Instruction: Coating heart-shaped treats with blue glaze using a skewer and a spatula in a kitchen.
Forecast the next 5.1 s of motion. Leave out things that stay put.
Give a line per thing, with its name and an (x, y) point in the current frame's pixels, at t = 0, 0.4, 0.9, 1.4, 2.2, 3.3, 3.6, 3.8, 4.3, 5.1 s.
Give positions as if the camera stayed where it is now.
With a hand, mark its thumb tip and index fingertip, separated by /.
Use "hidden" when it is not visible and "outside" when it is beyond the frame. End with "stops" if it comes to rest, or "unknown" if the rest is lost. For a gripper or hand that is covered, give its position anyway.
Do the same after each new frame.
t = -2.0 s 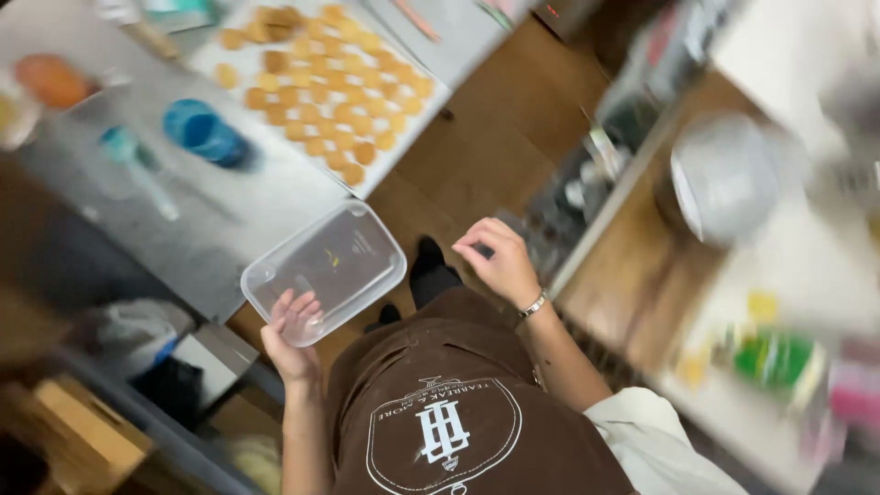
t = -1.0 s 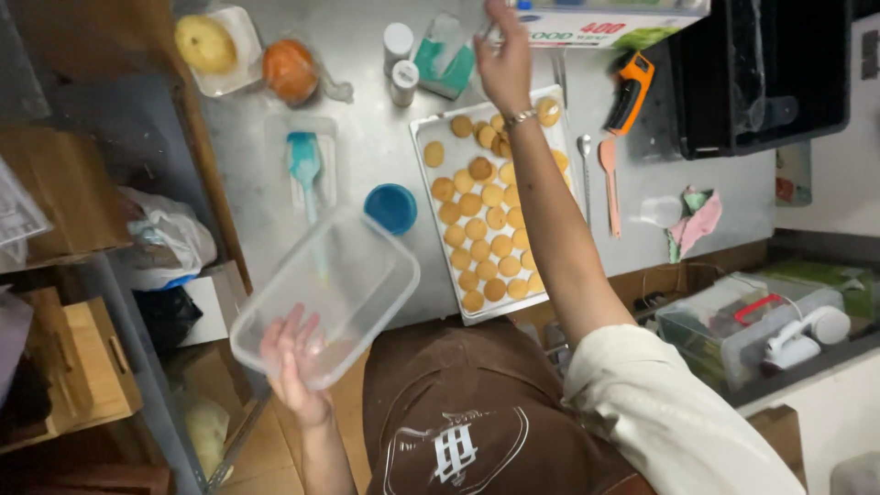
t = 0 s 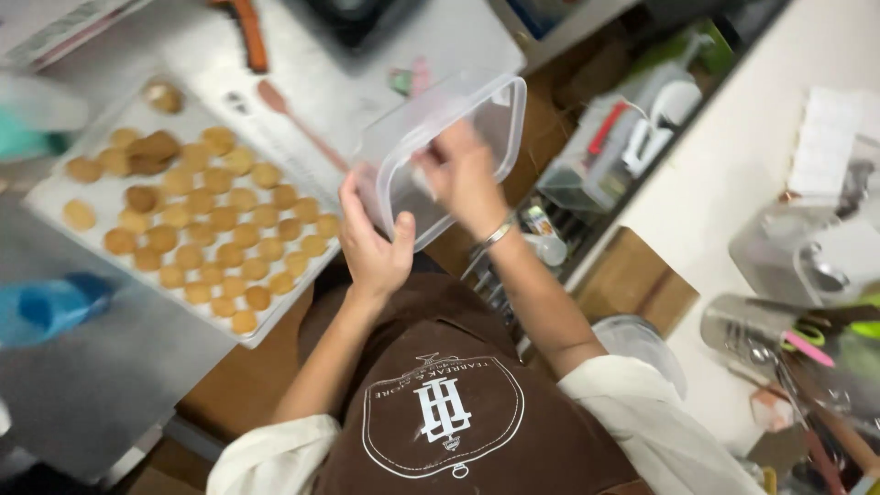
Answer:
clear rectangular plastic container: (440, 158) (567, 110) outside outside outside outside outside outside outside outside
white paper tissue: (424, 179) (528, 157) (563, 15) outside outside outside outside outside outside outside
left hand: (409, 210)/(355, 167) (528, 130)/(491, 85) outside outside outside outside outside outside outside outside
right hand: (416, 153)/(417, 134) (523, 151)/(524, 142) (580, 16)/(576, 9) outside outside outside outside outside outside outside

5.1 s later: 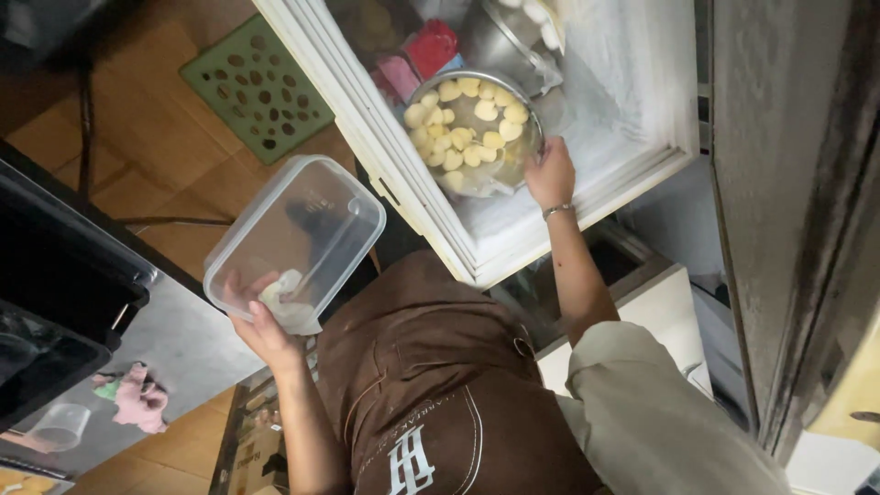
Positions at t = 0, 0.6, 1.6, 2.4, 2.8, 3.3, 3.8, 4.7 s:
clear rectangular plastic container: (296, 241) (292, 241) (310, 226) (349, 211) (381, 216) (331, 225) stops
white paper tissue: (289, 302) (287, 303) (298, 287) (329, 272) (355, 273) (319, 287) stops
handful of pale heart-shaped treats: hidden hidden (436, 136) (495, 156) (386, 205) (370, 186) stops
left hand: (253, 304)/(232, 271) (250, 304)/(231, 275) (271, 284)/(242, 254) (321, 255)/(283, 237) (331, 251)/(312, 226) (284, 276)/(270, 248) (289, 274)/(275, 245) (295, 272)/(277, 245)
right hand: (529, 149)/(542, 147) (440, 148)/(429, 104) (427, 144)/(412, 134) (498, 153)/(502, 118) (379, 242)/(378, 205) (463, 97)/(487, 83) (467, 99)/(489, 86) (479, 108)/(496, 108)

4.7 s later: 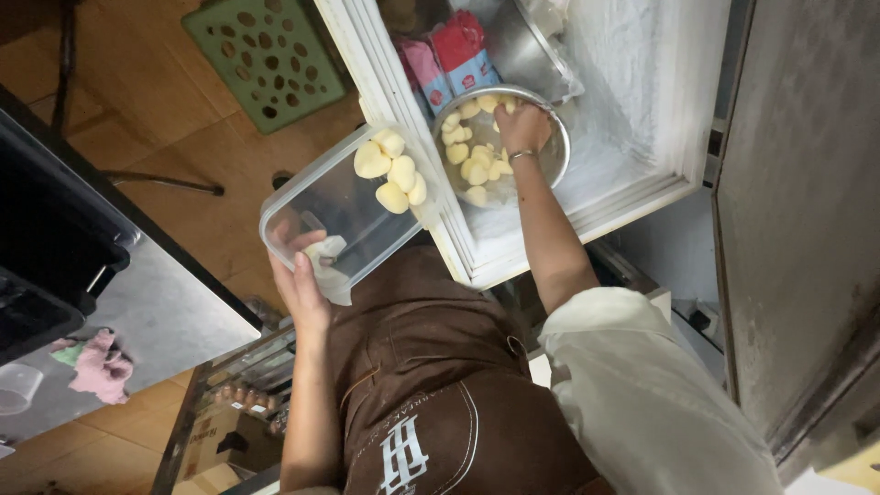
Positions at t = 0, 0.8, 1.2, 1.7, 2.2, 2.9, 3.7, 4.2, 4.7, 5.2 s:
clear rectangular plastic container: (349, 206) (340, 204) (331, 204) (324, 203) (319, 203) (313, 207) (355, 251) (188, 386) outside outside
white paper tissue: (327, 268) (326, 268) (318, 271) (313, 271) (310, 273) (303, 277) (326, 315) (190, 463) outside outside
white chest freezer lid with yellow handle: (806, 227) (806, 227) (806, 227) (806, 227) (806, 227) (806, 227) (806, 227) (709, 292) (543, 157) (443, 217)
handful of pale heart-shaped treats: (390, 170) (382, 166) (373, 168) (363, 165) (359, 165) (349, 168) (385, 236) (193, 387) outside outside
heart-shaped treat: hidden hidden hidden hidden hidden hidden (360, 269) (185, 412) outside outside
heart-shaped treat: hidden hidden hidden hidden hidden hidden (284, 267) (139, 397) outside outside
left hand: (301, 253)/(281, 222) (293, 254)/(278, 225) (286, 256)/(270, 227) (277, 257)/(262, 227) (275, 260)/(260, 231) (267, 265)/(252, 235) (298, 284)/(290, 251) (147, 444)/(140, 403) outside outside
right hand: (498, 107)/(514, 110) (442, 140)/(449, 106) (440, 131)/(450, 108) (434, 126)/(445, 109) (433, 125)/(441, 116) (444, 148)/(443, 140) (457, 316)/(458, 300) (632, 288)/(707, 295) (414, 155)/(449, 108) (382, 180)/(416, 139)

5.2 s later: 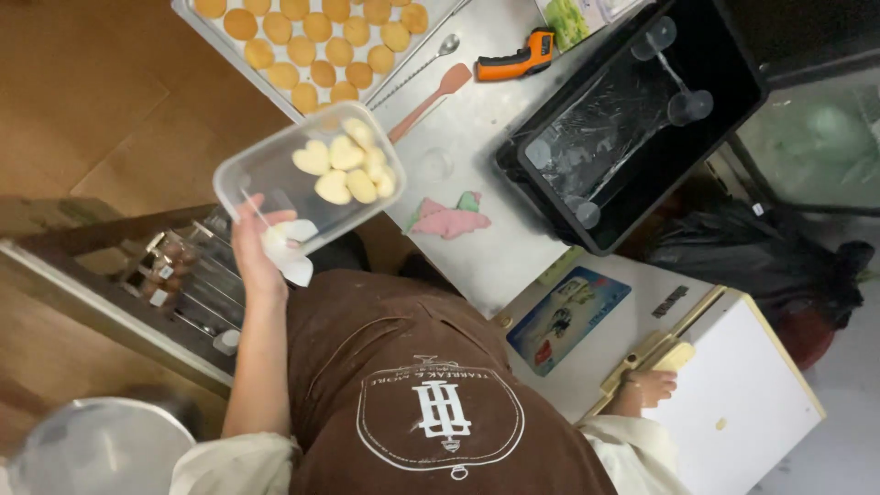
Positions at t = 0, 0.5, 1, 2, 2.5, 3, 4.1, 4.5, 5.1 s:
clear rectangular plastic container: (309, 179) outside outside stops
white paper tissue: (289, 250) (144, 35) outside hidden hidden outside outside outside hidden
white chest freezer lid with yellow handle: (726, 412) (624, 325) (624, 325) (624, 325) (624, 325) (624, 325) (624, 325) hidden hidden
handful of pale heart-shaped treats: (363, 161) outside outside stops
heart-shaped treat: (333, 187) outside outside outside outside outside outside outside outside
heart-shaped treat: (312, 158) outside outside stops
thin wooden skewer: hidden hidden hidden hidden (418, 217) (359, 174) (417, 30) outside outside
small clear plastic cup: (432, 168) (432, 168) (432, 168) (432, 168) (432, 168) (343, 157) hidden hidden hidden
left hand: (240, 212)/(258, 196) outside outside unknown
right hand: (631, 357)/(674, 369) (447, 322)/(466, 321) (406, 259)/(408, 259) (436, 132)/(438, 137) (411, 206)/(415, 213) (355, 155)/(362, 172) unknown

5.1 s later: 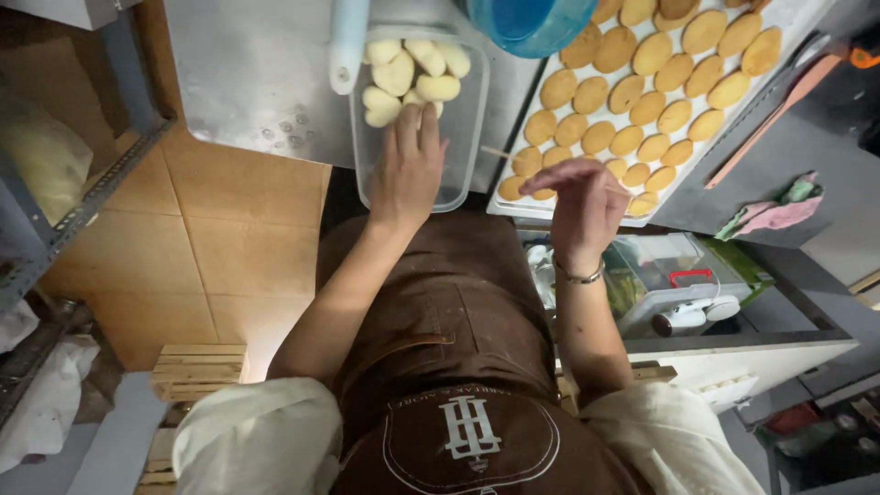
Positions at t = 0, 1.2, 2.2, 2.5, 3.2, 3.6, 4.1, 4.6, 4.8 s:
heart-shaped treat: (422, 104) (436, 164) (458, 204) (458, 205) (454, 208) (437, 165) (441, 161) (428, 151) (435, 155)
thin wooden skewer: (550, 168) (589, 219) hidden hidden hidden (553, 209) (523, 248) (569, 232) (584, 227)
left hand: (446, 146)/(427, 104) (438, 178)/(436, 145) (456, 218)/(460, 173) (451, 219)/(448, 178) (443, 217)/(433, 186) (435, 181)/(439, 158) (443, 183)/(438, 153) (430, 171)/(426, 144) (436, 177)/(432, 148)
right hand: (609, 175)/(563, 170) (589, 208)/(568, 201) (468, 225)/(476, 188) (462, 228)/(473, 186) (458, 227)/(468, 192) (596, 222)/(556, 208) (526, 251)/(515, 239) (523, 204)/(528, 172) (557, 216)/(542, 195)

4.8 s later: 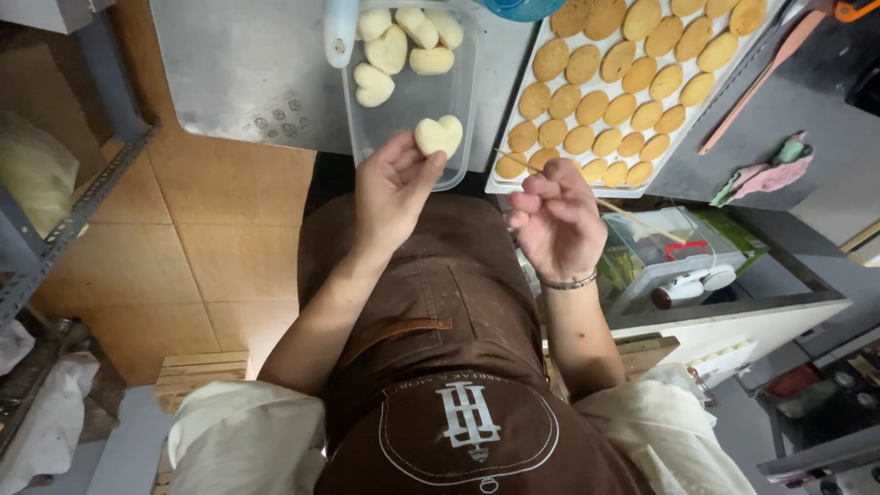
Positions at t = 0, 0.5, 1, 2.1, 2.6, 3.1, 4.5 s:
heart-shaped treat: (439, 136) (457, 148) (463, 151) outside outside outside outside
thin wooden skewer: (591, 198) (547, 223) (538, 221) outside (629, 14) (711, 49) (688, 17)
left hand: (440, 159)/(434, 130) (458, 169)/(453, 140) (465, 174)/(459, 145) (251, 58)/(202, 12) (261, 37)/outside stops
right hand: (564, 189)/(547, 170) (513, 192)/(503, 186) (500, 184)/(493, 180) (590, 2)/outside (660, 25)/(638, 17) (783, 70)/(744, 62) (741, 42)/(717, 27)

